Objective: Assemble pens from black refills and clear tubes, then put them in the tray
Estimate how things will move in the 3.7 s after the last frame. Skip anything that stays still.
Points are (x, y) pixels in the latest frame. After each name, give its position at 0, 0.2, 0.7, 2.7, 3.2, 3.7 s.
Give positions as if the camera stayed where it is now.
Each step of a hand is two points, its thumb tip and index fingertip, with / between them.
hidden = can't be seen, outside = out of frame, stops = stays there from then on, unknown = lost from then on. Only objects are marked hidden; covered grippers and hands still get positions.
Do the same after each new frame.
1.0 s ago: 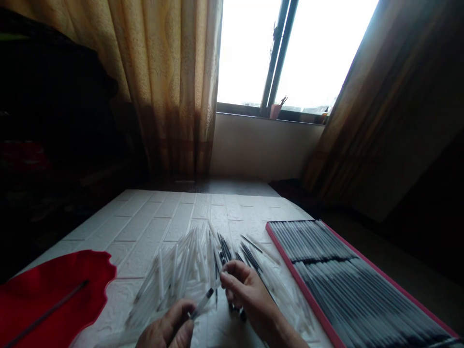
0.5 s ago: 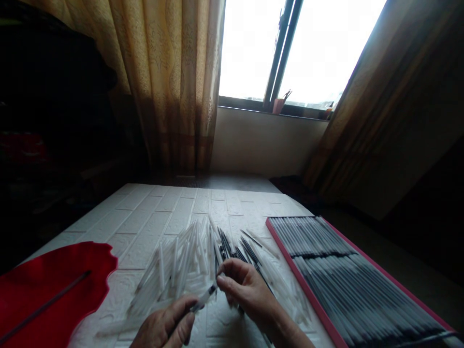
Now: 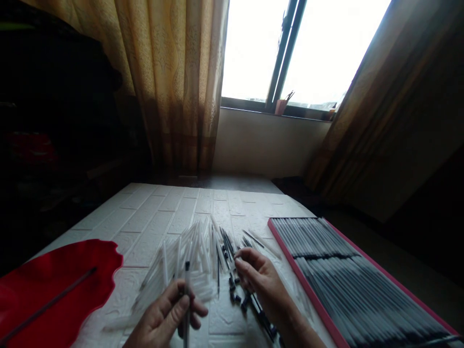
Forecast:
clear pen with black refill: (186, 304) (179, 282) (169, 271) (172, 280) stops
small clear pen cap: (236, 260) (225, 273) (210, 282) hidden hidden (194, 298)
left hand: (189, 295)/(195, 300) (179, 274)/(174, 270) (170, 269)/(162, 262) (180, 268)/(172, 277) (182, 273)/(173, 278) (179, 273)/(178, 274)
right hand: (232, 260)/(235, 262) (225, 273)/(227, 271) (211, 284)/(204, 285) unknown

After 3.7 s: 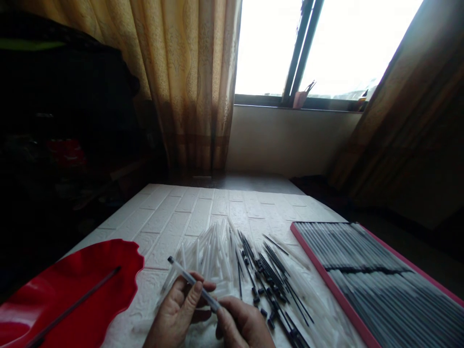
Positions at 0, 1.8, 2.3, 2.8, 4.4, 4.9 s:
clear pen with black refill: (195, 284) (385, 294) hidden hidden hidden hidden
empty clear pen tube: hidden hidden hidden hidden (236, 237) (238, 271)
right hand: (218, 305)/(207, 320) (376, 287)/(364, 266) (367, 298)/(351, 276) (376, 295)/(357, 275) (234, 218)/(237, 221) (233, 244)/(236, 242)

